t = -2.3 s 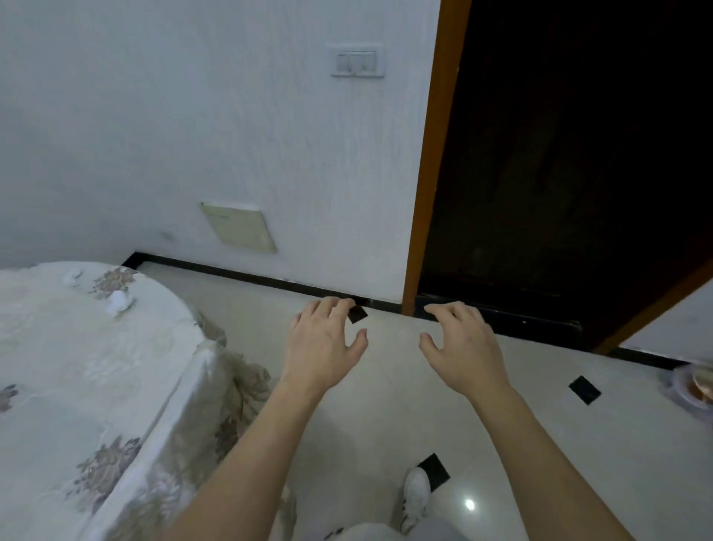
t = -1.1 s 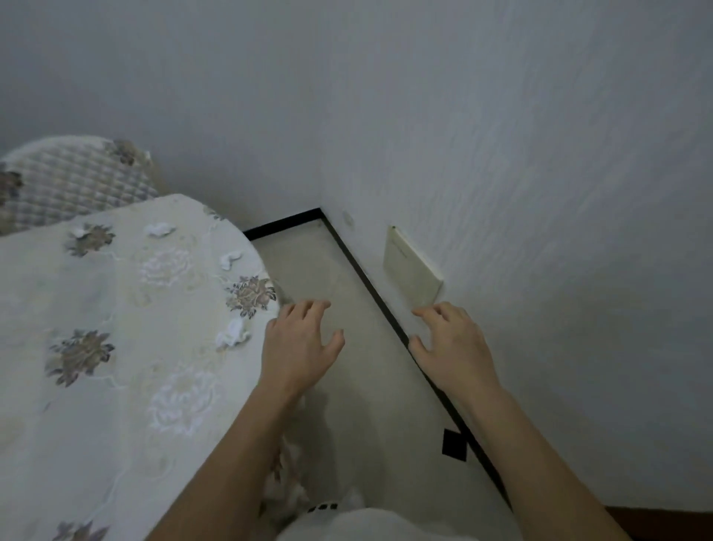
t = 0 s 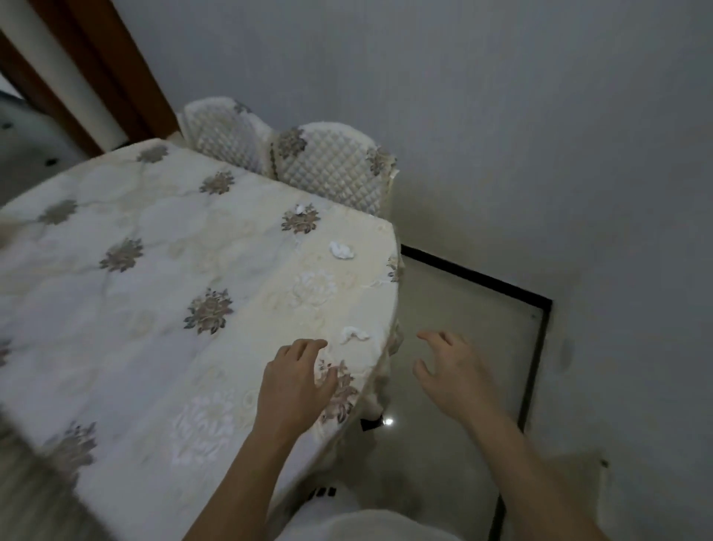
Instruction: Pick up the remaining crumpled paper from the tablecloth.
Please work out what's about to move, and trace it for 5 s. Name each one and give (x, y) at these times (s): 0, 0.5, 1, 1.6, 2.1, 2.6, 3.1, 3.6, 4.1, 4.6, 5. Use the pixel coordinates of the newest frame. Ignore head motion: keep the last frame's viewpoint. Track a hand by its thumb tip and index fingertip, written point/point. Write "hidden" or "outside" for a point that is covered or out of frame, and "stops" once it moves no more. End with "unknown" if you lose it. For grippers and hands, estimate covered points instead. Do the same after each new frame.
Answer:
large crumpled white paper: (273, 421) (273, 421) (263, 422) (254, 405) (225, 326) (139, 416) outside outside outside outside outside
curved crumpled white paper: (354, 334) (354, 334) (345, 335) (320, 333) (285, 295) (204, 337) outside outside outside outside outside
left hand: (333, 373)/(325, 351) (283, 426)/(276, 401) (265, 428)/(263, 407) (253, 408)/(248, 401) (231, 325)/(225, 321) (150, 412)/(135, 412) outside outside unknown
right hand: (420, 359)/(421, 338) (348, 348)/(346, 330) (349, 340)/(350, 334) (321, 337)/(328, 341) (285, 302)/(292, 307) (205, 346)/(214, 348) outside outside outside outside outside

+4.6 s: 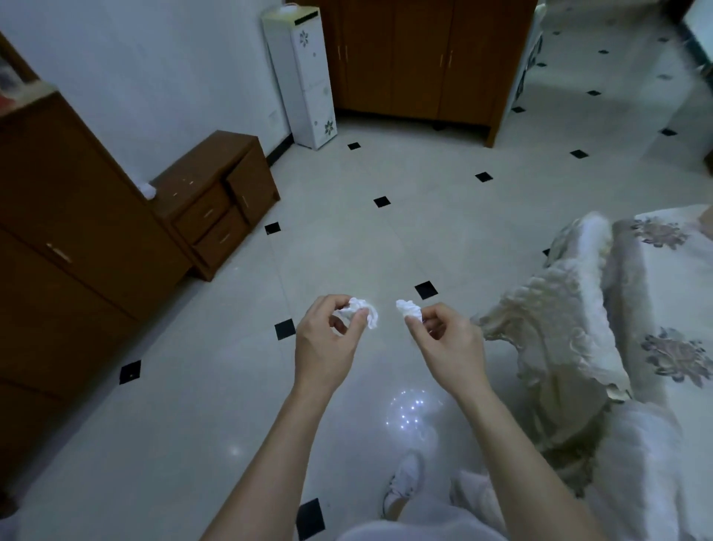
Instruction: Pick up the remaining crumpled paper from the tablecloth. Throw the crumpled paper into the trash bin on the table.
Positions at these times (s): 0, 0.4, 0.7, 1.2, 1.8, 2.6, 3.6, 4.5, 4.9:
large crumpled white paper: (361, 310) (413, 210) (426, 172) (450, 98) (529, 75) outside outside hidden hidden
curved crumpled white paper: (409, 309) (451, 214) (459, 178) (477, 106) (558, 86) outside outside hidden hidden
left hand: (363, 311)/(357, 309) (414, 212)/(410, 210) (427, 172)/(423, 170) (450, 99)/(449, 96) (528, 77)/(529, 73) outside outside outside outside
right hand: (410, 317)/(417, 328) (452, 221)/(457, 229) (460, 183)/(463, 191) (475, 108)/(477, 117) (556, 89)/(555, 97) outside outside outside outside

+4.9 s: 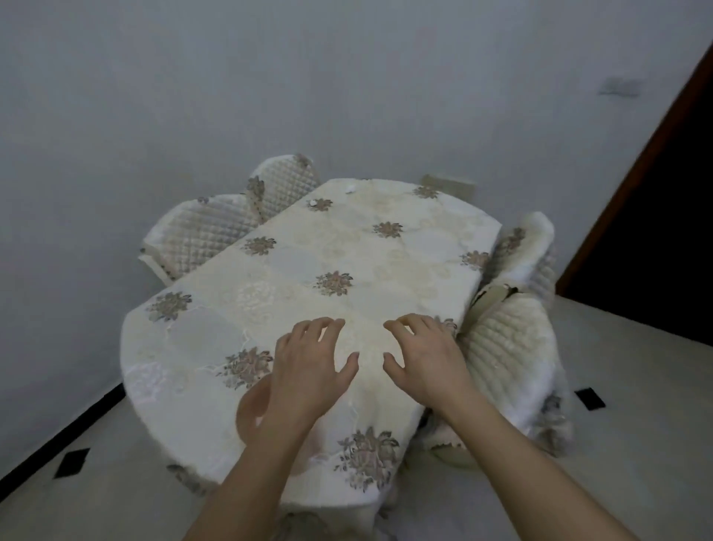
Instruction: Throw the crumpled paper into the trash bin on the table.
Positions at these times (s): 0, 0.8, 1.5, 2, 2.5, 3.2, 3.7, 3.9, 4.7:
left hand: (353, 354)/(339, 327) (591, 402)/(583, 367) outside/(707, 295) (693, 252)/(674, 239) (641, 195)/(626, 188) (596, 153)/(583, 147) (544, 146)/(530, 144) (514, 141)/(500, 140) (429, 127)/(418, 127)
right hand: (387, 358)/(390, 330) (651, 442)/(668, 415) outside outside (662, 202)/(662, 195) (615, 158)/(610, 155) (558, 151)/(552, 150) (527, 142)/(521, 139) (440, 131)/(434, 128)

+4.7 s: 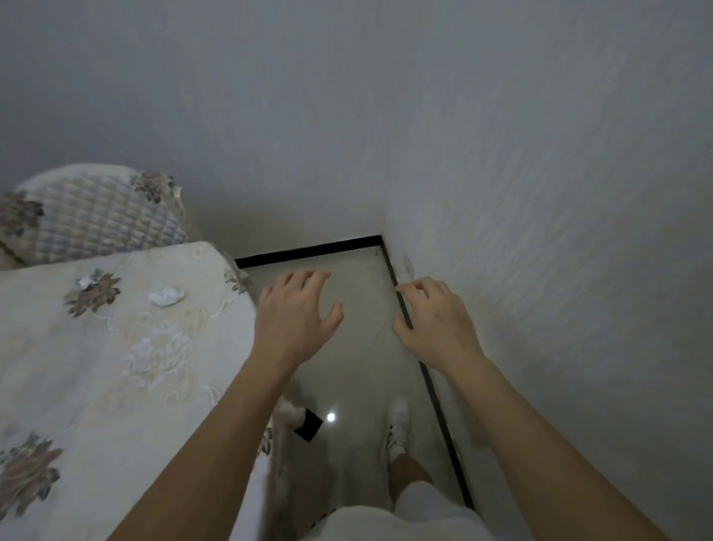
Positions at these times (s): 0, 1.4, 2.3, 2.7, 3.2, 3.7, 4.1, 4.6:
round crumpled white paper wad: (166, 296) (166, 296) (166, 296) (166, 296) (157, 293) (131, 290) (43, 256) (59, 251)
small crumpled white paper scrap: (86, 282) (86, 282) (86, 282) (86, 282) (83, 286) (71, 266) (6, 215) (21, 223)
left hand: (338, 304)/(322, 276) (143, 141)/(126, 143) (95, 252)/(89, 280) (150, 277)/(146, 309) (159, 279)/(146, 298) (126, 278)/(126, 290) (45, 242)/(50, 250) (61, 236)/(75, 244)
right hand: (399, 321)/(403, 295) (181, 139)/(176, 131) (65, 223)/(48, 229) (79, 269)/(58, 279) (89, 284)/(80, 285) (74, 262)/(75, 263) (6, 215)/(3, 216) (28, 222)/(27, 221)

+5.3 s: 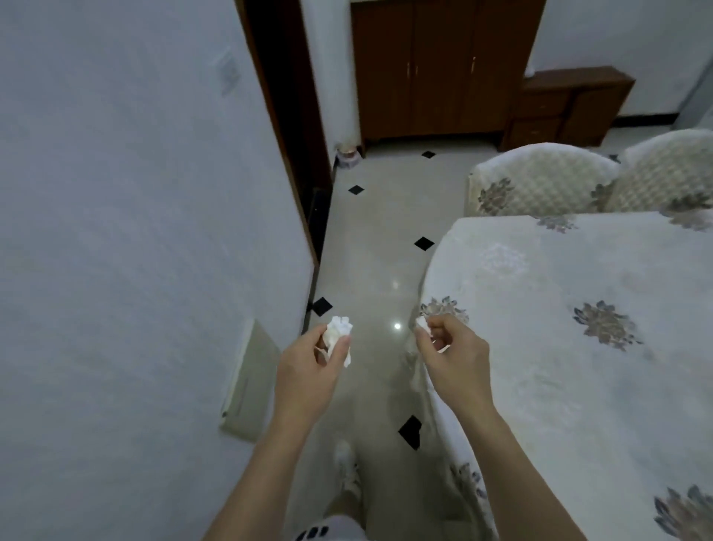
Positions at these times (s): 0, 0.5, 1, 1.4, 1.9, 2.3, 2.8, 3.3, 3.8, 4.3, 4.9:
round crumpled white paper wad: (338, 335) (255, 202) (255, 139) (309, 94) (371, 44) (409, 33) (456, 9) (540, 9) (637, 0) outside outside
small crumpled white paper scrap: (422, 323) (349, 239) (330, 190) (359, 145) (407, 104) (439, 91) (481, 68) (558, 71) (645, 72) outside outside
left hand: (345, 338)/(341, 345) (287, 239)/(284, 250) (284, 184)/(283, 194) (323, 140)/(322, 145) (377, 94)/(373, 99) (413, 78)/(407, 83) (462, 53)/(454, 55) (541, 51)/(531, 55) (631, 48)/(620, 50) outside/(704, 48) outside
right hand: (418, 330)/(420, 329) (342, 239)/(345, 239) (323, 188)/(325, 190) (355, 142)/(356, 145) (403, 99)/(404, 104) (436, 85)/(436, 89) (478, 61)/(476, 64) (555, 64)/(552, 66) (642, 64)/(639, 66) outside outside

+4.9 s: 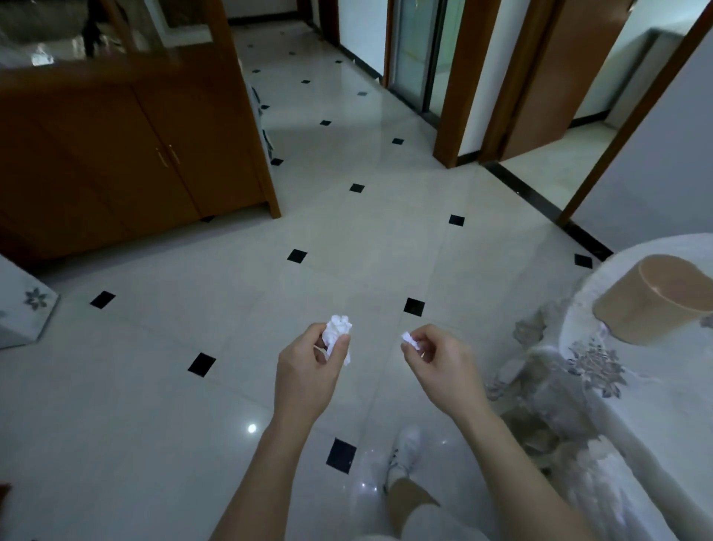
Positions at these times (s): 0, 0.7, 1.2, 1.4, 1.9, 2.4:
round crumpled white paper wad: (336, 332) (451, 160) (554, 145) (622, 140) outside outside
small crumpled white paper scrap: (409, 339) (497, 173) (589, 169) (653, 174) outside outside
left hand: (344, 337)/(334, 356) (454, 166)/(445, 173) (555, 150)/(547, 155) (622, 144)/(612, 147) outside outside
right hand: (406, 342)/(412, 354) (494, 174)/(496, 182) (584, 169)/(585, 174) (649, 172)/(645, 179) outside outside

